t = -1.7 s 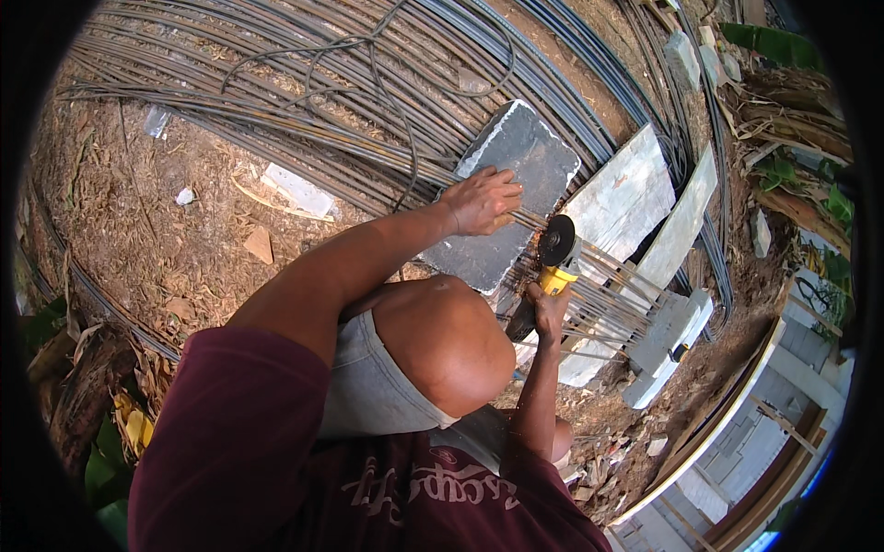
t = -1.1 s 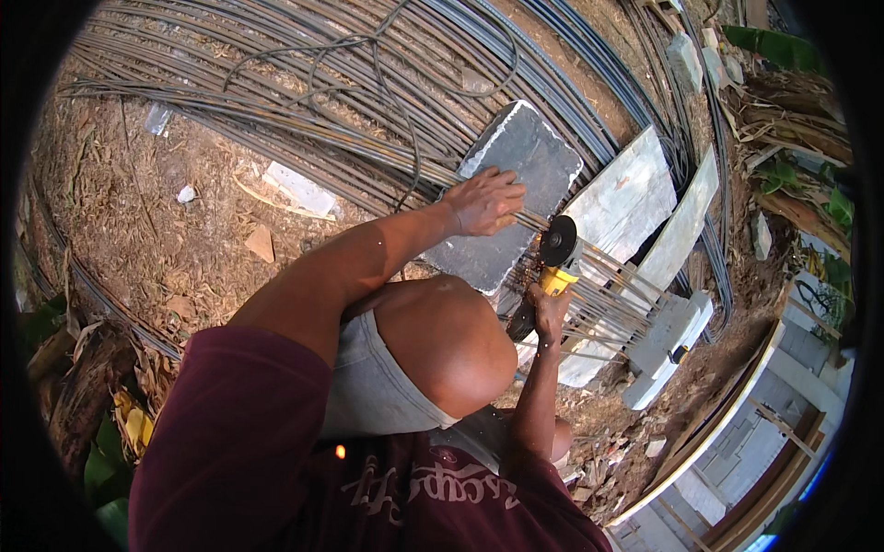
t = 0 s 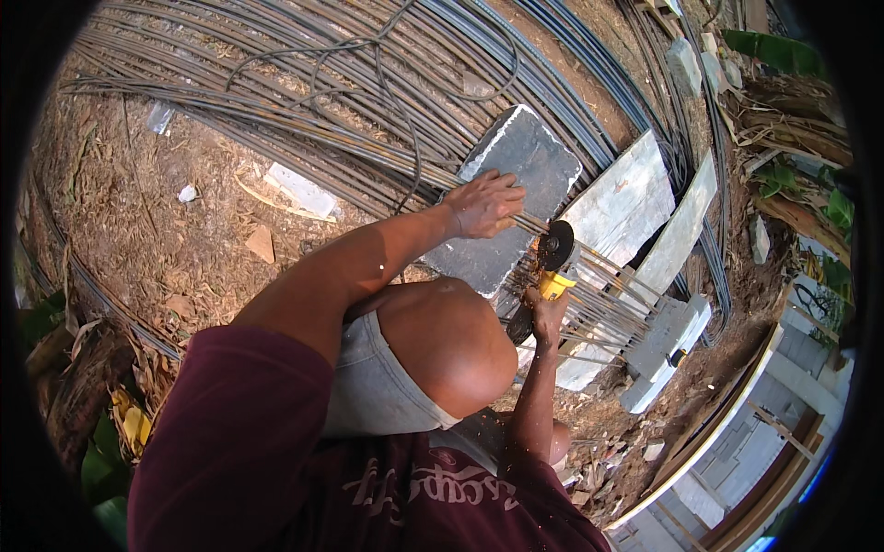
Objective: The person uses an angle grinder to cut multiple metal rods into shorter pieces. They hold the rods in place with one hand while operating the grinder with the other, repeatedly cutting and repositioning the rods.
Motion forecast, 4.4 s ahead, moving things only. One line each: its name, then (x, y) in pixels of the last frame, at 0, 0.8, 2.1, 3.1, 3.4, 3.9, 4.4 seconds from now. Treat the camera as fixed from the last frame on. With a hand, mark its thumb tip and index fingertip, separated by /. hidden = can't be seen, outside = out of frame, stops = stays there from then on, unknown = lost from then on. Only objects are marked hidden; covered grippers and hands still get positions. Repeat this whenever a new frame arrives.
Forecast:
yellow angle grinder: (552, 286) (554, 282) (555, 281) (553, 284) (553, 281) (597, 297) (618, 406)
bundle of rusty metal rods: (376, 153) (376, 154) (376, 154) (375, 154) (376, 153) (378, 156) (401, 160)
right hand: (528, 288)/(543, 277) (531, 287)/(546, 276) (531, 286)/(544, 275) (531, 288)/(545, 277) (531, 287)/(545, 277) (574, 293)/(588, 287) (610, 399)/(608, 395)

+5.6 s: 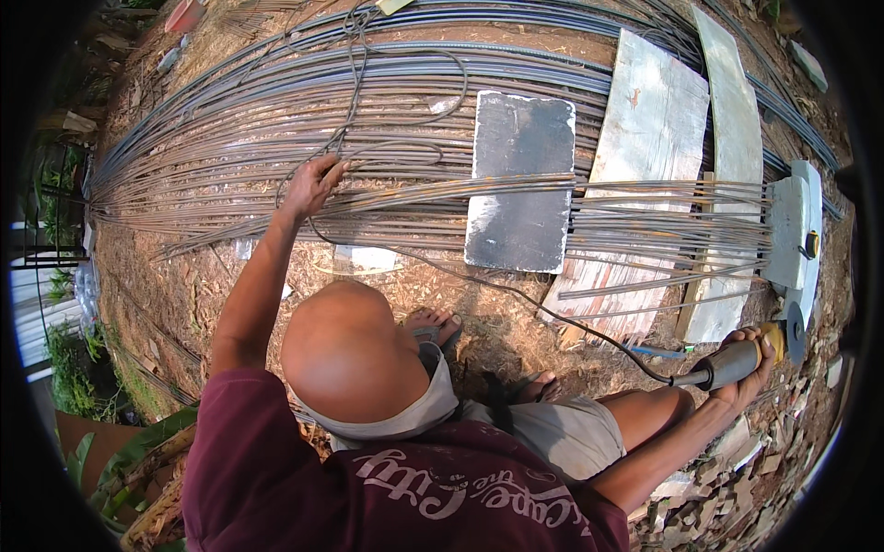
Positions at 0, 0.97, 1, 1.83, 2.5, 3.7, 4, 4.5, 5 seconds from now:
yellow angle grinder: (760, 348) (753, 385) (753, 389) (752, 414) (749, 425) (745, 404) (729, 364) (684, 332) (634, 302)
bundle of rusty metal rods: (366, 199) (427, 193) (429, 192) hidden hidden hidden hidden hidden hidden
bundle of grey metal rods: hidden hidden hidden (603, 238) (612, 238) (495, 240) (495, 240) (451, 224) (469, 226)
left hand: (344, 164)/(338, 167) (391, 213)/(379, 202) (392, 211)/(378, 197) (671, 234)/(650, 213) (681, 236)/(658, 232) (635, 209)/(627, 176) (449, 255)/(441, 202) (436, 239)/(433, 225) (481, 242)/(453, 225)
right hand: (764, 340)/(762, 329) (757, 378)/(755, 374) (756, 380)/(753, 377) (755, 405)/(753, 400) (748, 423)/(748, 408) (740, 399)/(740, 385) (719, 362)/(717, 353) (656, 342)/(664, 334) (610, 315)/(622, 298)

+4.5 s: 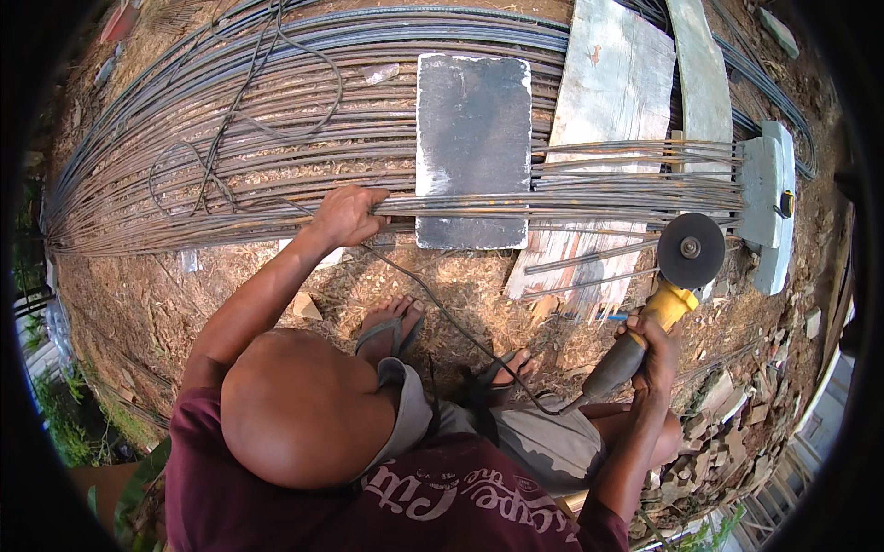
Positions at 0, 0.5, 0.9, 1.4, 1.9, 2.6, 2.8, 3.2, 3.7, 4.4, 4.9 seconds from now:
yellow angle grinder: (666, 308) (609, 276) (579, 280) (578, 277) stops
bundle of grey metal rods: (398, 206) (418, 205) stops
left hand: (383, 224)/(378, 208) (433, 223)/(401, 205) (434, 220)/(404, 203) (435, 221)/(401, 206) (436, 220)/(401, 209) (438, 221)/(404, 208) stops
right hand: (637, 321)/(644, 309) (583, 291)/(594, 272) (556, 295)/(569, 275) (555, 292)/(568, 271) stops

